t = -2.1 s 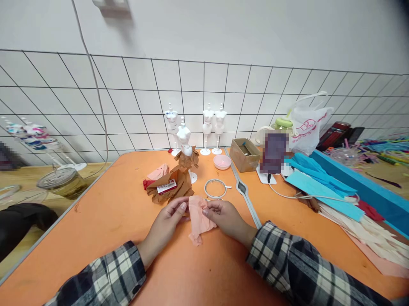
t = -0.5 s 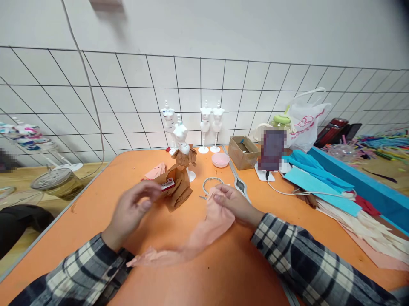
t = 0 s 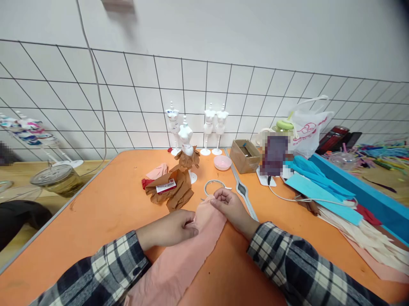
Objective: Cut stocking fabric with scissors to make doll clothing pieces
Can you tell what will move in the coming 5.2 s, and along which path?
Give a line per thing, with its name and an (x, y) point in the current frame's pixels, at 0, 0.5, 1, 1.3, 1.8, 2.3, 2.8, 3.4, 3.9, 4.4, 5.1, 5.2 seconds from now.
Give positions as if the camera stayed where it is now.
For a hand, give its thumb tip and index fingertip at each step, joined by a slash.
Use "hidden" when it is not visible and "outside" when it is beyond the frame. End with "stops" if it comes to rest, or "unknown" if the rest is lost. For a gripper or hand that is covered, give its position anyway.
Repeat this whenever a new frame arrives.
pink stocking fabric: (181, 260) (166, 243) (174, 245) (180, 246) (179, 246) (177, 250) (175, 247) (180, 247) (174, 241) (173, 245) (172, 248) (170, 243)
small metal scissors: (204, 200) (204, 200) (216, 204) (216, 203) (216, 210) (211, 242) (215, 239) (218, 236) (228, 207) (226, 205) (227, 197) (231, 195)
left hand: (198, 233)/(189, 233) (178, 206)/(184, 207) (188, 220)/(195, 206) (186, 216)/(192, 204) (186, 219)/(191, 207) (192, 230)/(196, 213) (192, 228)/(196, 213) (189, 228)/(197, 224) (186, 228)/(200, 216) (187, 234)/(197, 224) (196, 234)/(196, 238) (193, 221)/(193, 229)
right hand: (212, 199)/(216, 198) (214, 207)/(210, 206) (228, 208)/(218, 198) (228, 208)/(222, 207) (216, 220)/(215, 217) (208, 254)/(209, 253) (211, 251)/(208, 247) (212, 253)/(211, 245) (217, 209)/(218, 207) (217, 211)/(220, 209) (216, 200)/(222, 199) (222, 193)/(222, 194)

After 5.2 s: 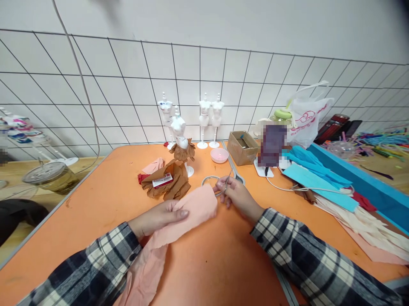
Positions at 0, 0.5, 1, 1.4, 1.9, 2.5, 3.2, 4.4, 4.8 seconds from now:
pink stocking fabric: (166, 236) (167, 232) (164, 238) (167, 236) (173, 228) (174, 243) (170, 234) (170, 243) (168, 244)
small metal scissors: (225, 186) (208, 225) (208, 229) (205, 233) (204, 232) (202, 228) (206, 225) (202, 227) (202, 226)
left hand: (188, 214)/(190, 221) (185, 214)/(188, 208) (189, 207)/(189, 206) (192, 205)/(189, 211) (191, 202)/(187, 201) (195, 214)/(193, 209) (191, 202)/(189, 208) (193, 214)/(190, 215) (193, 212)/(194, 210)
right hand: (218, 185)/(218, 187) (202, 244)/(197, 236) (200, 247)/(200, 239) (196, 245)/(201, 255) (193, 240)/(199, 247) (194, 239)/(205, 247) (197, 233)/(198, 241) (194, 237)/(199, 246) (195, 240)/(199, 247)

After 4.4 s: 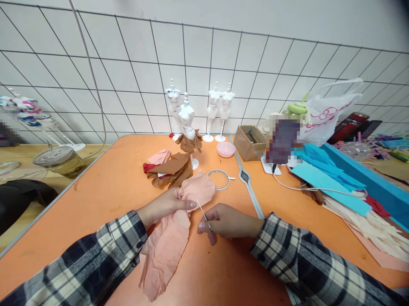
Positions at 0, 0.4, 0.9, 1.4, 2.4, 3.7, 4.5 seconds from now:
left hand: (198, 205)/(194, 206) (197, 203)/(198, 201) (197, 204)/(197, 203) (197, 205)/(195, 205) (198, 207)/(192, 209) (198, 211)/(201, 211) (196, 197)/(190, 205)

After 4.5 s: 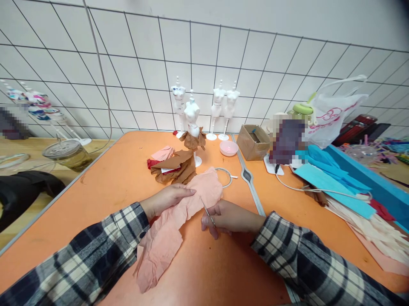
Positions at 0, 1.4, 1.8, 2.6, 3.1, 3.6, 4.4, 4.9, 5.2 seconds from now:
left hand: (198, 193)/(193, 201) (201, 203)/(202, 210) (199, 197)/(200, 203) (200, 201)/(202, 208) (200, 202)/(202, 209) (199, 203)/(201, 210) (198, 199)/(200, 206) (200, 201)/(202, 210) (199, 201)/(202, 209)

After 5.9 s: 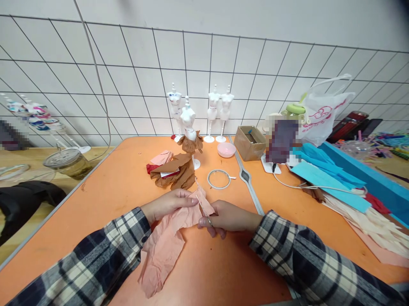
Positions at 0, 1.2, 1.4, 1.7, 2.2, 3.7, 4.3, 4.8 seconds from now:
pink stocking fabric: (171, 229) (172, 234) (172, 234) (171, 235) (182, 230) (176, 244) (178, 241) (180, 235)
small metal scissors: (205, 214) (209, 214) (209, 215) (208, 214) (211, 218) (232, 183) (217, 191) (215, 192)
left hand: (200, 202)/(203, 211) (202, 202)/(203, 210) (201, 203)/(195, 209) (200, 205)/(199, 210) (196, 202)/(194, 188) (201, 206)/(195, 201) (201, 199)/(194, 199) (194, 192)/(199, 183)
right hand: (198, 225)/(206, 231) (199, 220)/(209, 233) (198, 226)/(204, 232) (201, 221)/(211, 235) (209, 225)/(204, 236) (236, 201)/(220, 204) (206, 201)/(206, 202) (205, 201)/(210, 202)

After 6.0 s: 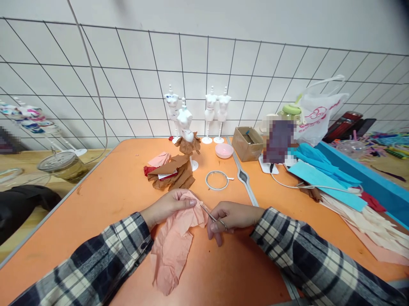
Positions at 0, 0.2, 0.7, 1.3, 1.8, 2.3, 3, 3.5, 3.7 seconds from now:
pink stocking fabric: (175, 238) (175, 238) (174, 241) (174, 242) (172, 248) (172, 250) (172, 253) stops
small metal scissors: (213, 217) (213, 217) (213, 220) (211, 221) (209, 224) (209, 223) stops
left hand: (196, 203)/(198, 206) (197, 204)/(198, 207) (197, 205)/(197, 206) (199, 210)/(199, 207) (203, 222)/(202, 220) (201, 217)/(200, 216) (202, 218)/(204, 214) (201, 214)/(199, 219) (201, 217)/(200, 220)
right hand: (209, 229)/(211, 239) (210, 230)/(211, 239) (209, 234)/(209, 241) (208, 240)/(206, 242) (208, 244)/(206, 245) (206, 243)/(204, 241) (205, 240)/(204, 239) (205, 240)/(201, 241) (205, 242)/(202, 242)

